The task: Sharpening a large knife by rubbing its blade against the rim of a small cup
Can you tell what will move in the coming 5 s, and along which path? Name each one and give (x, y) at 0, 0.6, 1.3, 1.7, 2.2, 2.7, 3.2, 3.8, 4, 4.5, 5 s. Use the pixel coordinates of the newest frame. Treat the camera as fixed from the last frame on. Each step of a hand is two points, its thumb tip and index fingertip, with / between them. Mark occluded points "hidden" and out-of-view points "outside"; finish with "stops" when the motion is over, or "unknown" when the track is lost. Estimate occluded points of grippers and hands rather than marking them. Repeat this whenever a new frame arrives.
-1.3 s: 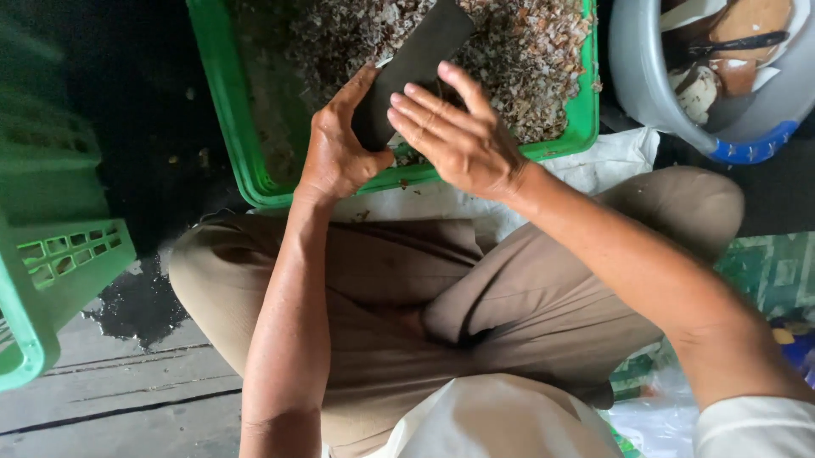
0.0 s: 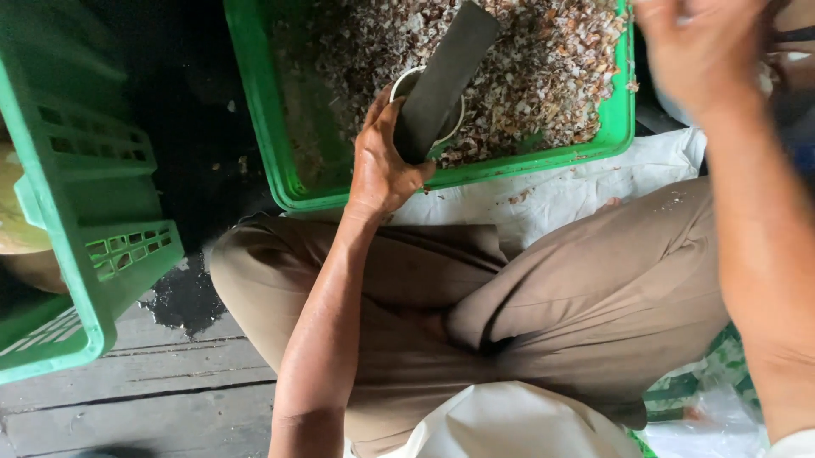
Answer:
right hand: outside/(670, 18) (451, 126)/(431, 115) (463, 98)/(448, 92) (464, 102)/(445, 87) (462, 87)/(446, 83) (454, 111)/(439, 102) (459, 134)/(440, 126) (455, 118)/(435, 110) (453, 109)/(433, 106) (470, 88)/(455, 71) outside

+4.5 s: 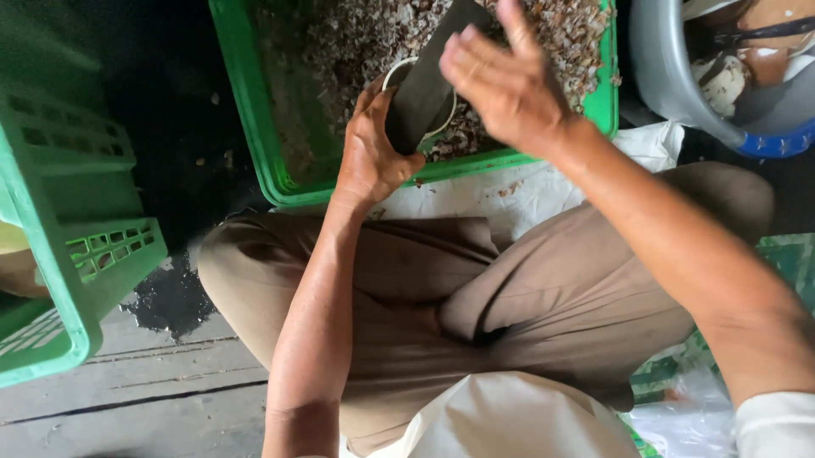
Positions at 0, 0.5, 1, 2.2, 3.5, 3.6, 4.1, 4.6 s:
right hand: (461, 80)/(446, 63) outside (712, 30)/(703, 29) (443, 86)/(434, 84) (449, 105)/(434, 96) (436, 139)/(417, 128) (511, 35)/(502, 14) (509, 37)/(494, 20)

